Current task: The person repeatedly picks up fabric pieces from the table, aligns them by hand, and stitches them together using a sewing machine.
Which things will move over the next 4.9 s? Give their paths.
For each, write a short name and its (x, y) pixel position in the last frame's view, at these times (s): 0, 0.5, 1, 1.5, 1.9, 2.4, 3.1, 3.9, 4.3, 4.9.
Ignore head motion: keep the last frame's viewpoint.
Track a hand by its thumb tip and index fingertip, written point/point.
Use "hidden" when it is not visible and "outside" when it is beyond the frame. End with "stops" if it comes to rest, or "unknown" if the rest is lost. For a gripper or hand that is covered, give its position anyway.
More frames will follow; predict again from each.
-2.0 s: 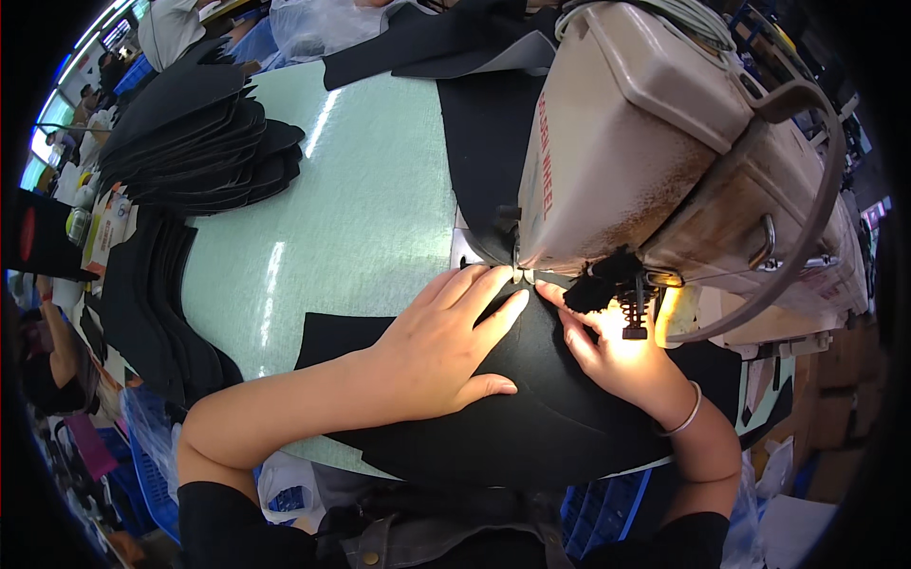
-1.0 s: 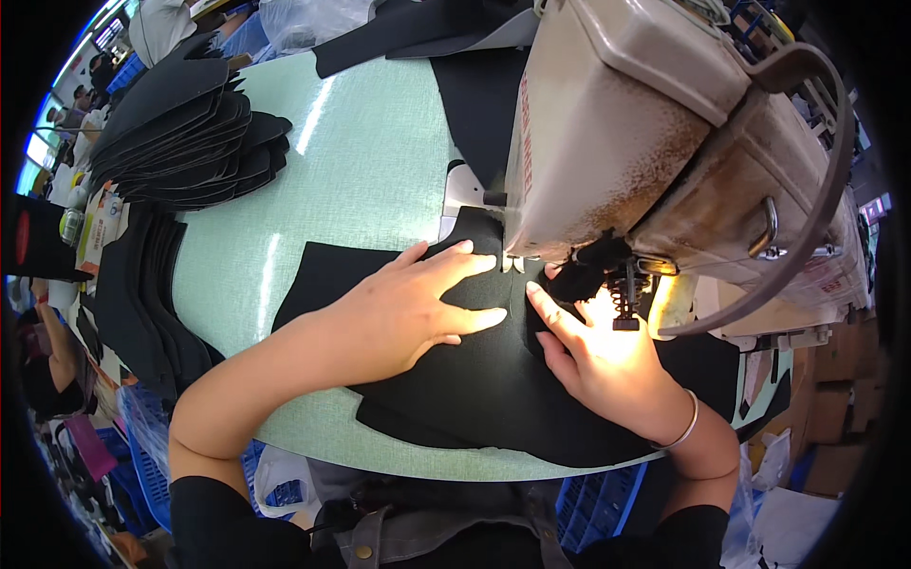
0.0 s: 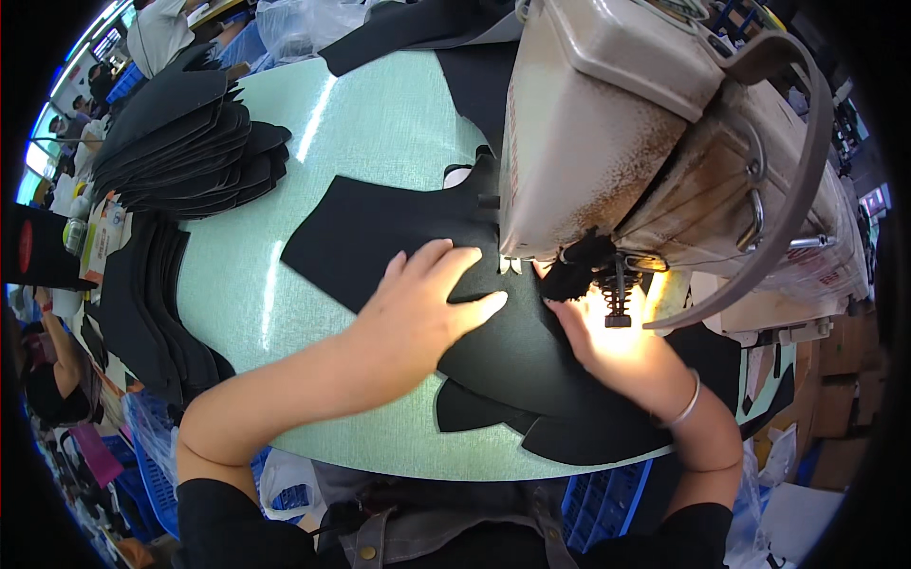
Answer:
black two-panel fabric piece: (477, 282) (477, 269) (474, 262) (463, 216) (458, 194) (460, 181) (458, 159) (459, 148) (450, 131) (450, 131)
left hand: (460, 333)/(493, 304) (451, 316)/(493, 307) (459, 334)/(489, 308) (464, 347)/(490, 297) (462, 337)/(497, 314) (451, 332)/(481, 324) (452, 297)/(479, 287) (461, 294)/(479, 279) (412, 331)/(418, 308) (172, 391)/(147, 326)
right hand: (564, 322)/(561, 290) (573, 321)/(566, 300) (557, 323)/(564, 302) (529, 353)/(530, 281) (558, 321)/(548, 299) (562, 330)/(528, 311) (568, 306)/(577, 308) (573, 296)/(580, 294) (603, 316)/(600, 287) (696, 348)/(712, 299)

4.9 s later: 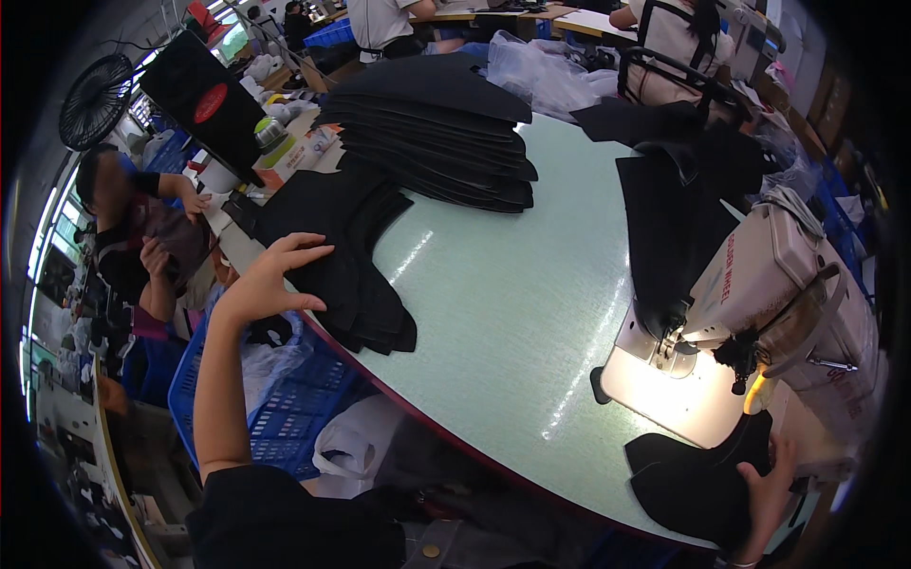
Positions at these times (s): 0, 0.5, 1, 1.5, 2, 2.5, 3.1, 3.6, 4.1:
black curved fabric panel: (336, 250) (336, 250) (322, 240) (310, 214) (565, 367) (575, 421) (577, 409) (584, 402) (583, 400)
black curved fabric panel: (700, 491) (703, 492) (709, 493) (776, 530) (695, 466) (682, 449) (676, 448) (680, 441) (679, 436)
left hand: (322, 313)/(331, 249) (319, 303)/(327, 256) (323, 298)/(325, 264) (288, 266)/(306, 220) (628, 479)/(648, 418) (603, 445)/(640, 377) (603, 446)/(645, 375) (614, 430)/(645, 367) (618, 430)/(632, 373)
right hand: (745, 476)/(772, 437) (741, 478)/(770, 437) (736, 473)/(775, 431) (767, 528)/(795, 471) (680, 405)/(671, 372) (676, 421)/(669, 379) (669, 423)/(665, 376) (676, 407)/(676, 401) (671, 414)/(685, 414)

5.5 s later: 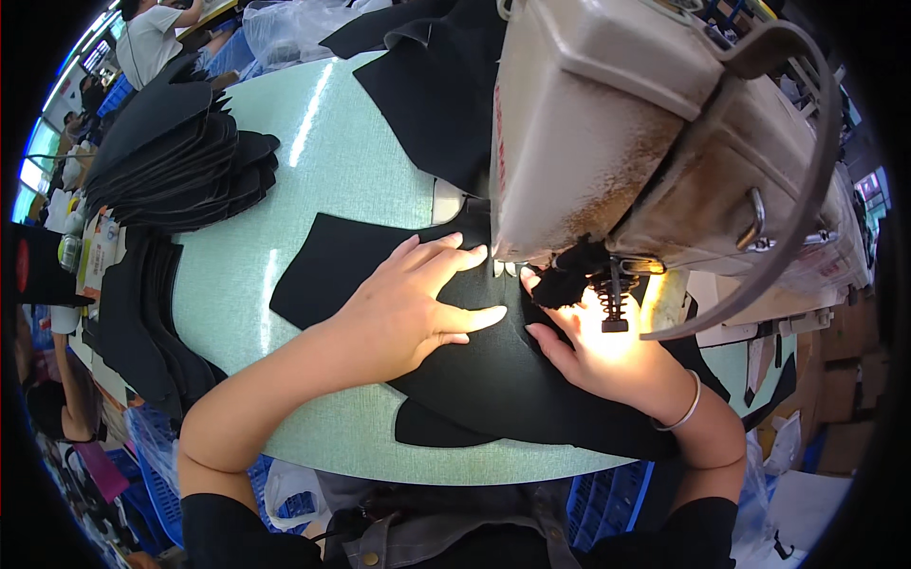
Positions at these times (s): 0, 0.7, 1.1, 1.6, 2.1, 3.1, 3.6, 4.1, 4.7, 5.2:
black curved fabric panel: (399, 299) (398, 246) (401, 234) (413, 222) (426, 205) (427, 183) (429, 158) (425, 147) (423, 141) (420, 123)
black curved fabric panel: (538, 377) (551, 349) (540, 356) (520, 335) (534, 324) (528, 305) (524, 289) (516, 274) hidden hidden
left hand: (458, 339)/(495, 319) (450, 326)/(493, 308) (466, 344)/(495, 305) (467, 344)/(491, 297) (449, 315)/(490, 280) (449, 336)/(483, 326) (450, 310)/(480, 297) (450, 297)/(475, 284) (460, 303)/(483, 271) (458, 316)/(475, 274)
right hand: (536, 331)/(530, 288) (560, 319)/(572, 316) (534, 329)/(550, 311) (540, 327)/(554, 317) (563, 316)/(563, 307) (552, 329)/(519, 293) (566, 312)/(540, 290) (565, 305)/(573, 304) (572, 299)/(583, 299) (574, 303)/(580, 299)

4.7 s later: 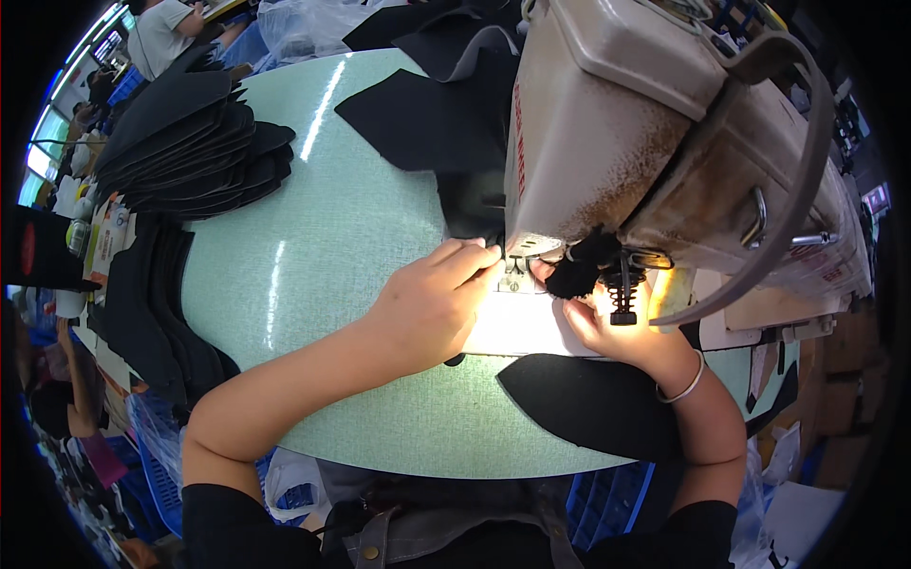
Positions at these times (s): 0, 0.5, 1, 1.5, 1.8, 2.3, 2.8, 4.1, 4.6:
black curved fabric panel: (438, 138) (435, 119) stops
black curved fabric panel: (142, 309) (142, 309) (142, 309) (144, 329) (114, 321) (392, 345) (416, 376) (428, 362) (424, 355)
black curved fabric panel: (602, 405) (602, 405) (650, 442) (596, 419) (578, 411) (583, 412) (562, 397) (563, 388) (562, 387)
left hand: (469, 298)/(494, 268) (467, 311)/(485, 270) (170, 375)/(145, 318) (147, 361)/(141, 325) (114, 349)/(106, 323) (511, 439)/(531, 346) (493, 389)/(498, 307) (505, 372)/(493, 303) (485, 376)/(505, 296)
right hand: (579, 298)/(590, 299) (582, 302)/(587, 299) (685, 385)/(714, 349) (584, 341)/(611, 296) (595, 333)/(614, 273) (566, 328)/(551, 292) (554, 329)/(540, 289) (548, 311)/(559, 299) (534, 331)/(530, 273)

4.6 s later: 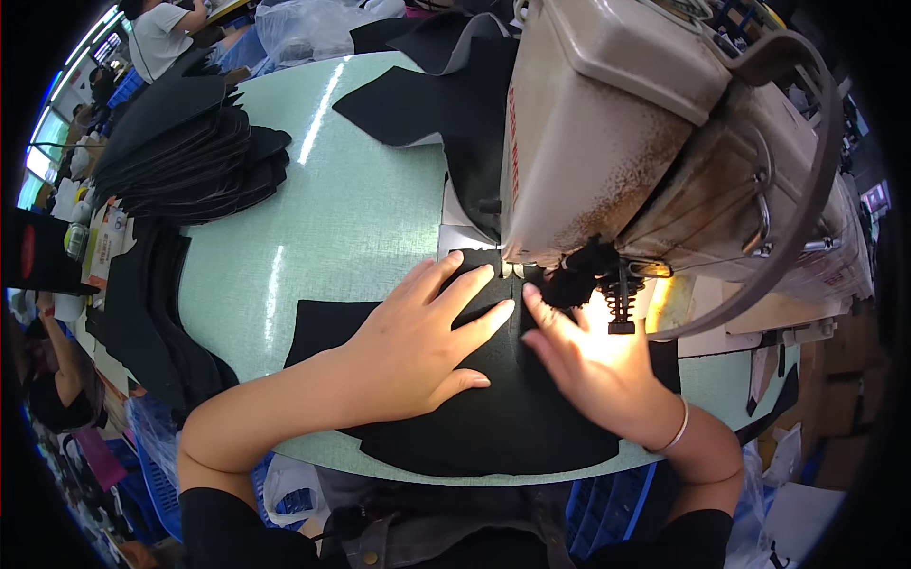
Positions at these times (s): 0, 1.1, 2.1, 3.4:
black curved fabric panel: (420, 363) (404, 305) (402, 257) (448, 240)
black curved fabric panel: (559, 395) (547, 359) (534, 347) (532, 342)
left hand: (482, 384)/(502, 303) (430, 295)/(498, 308) (468, 354)/(497, 311) (456, 340)/(493, 312)
right hand: (532, 338)/(528, 279) (553, 322)/(546, 281) (539, 324)/(558, 301) (543, 331)/(553, 291)

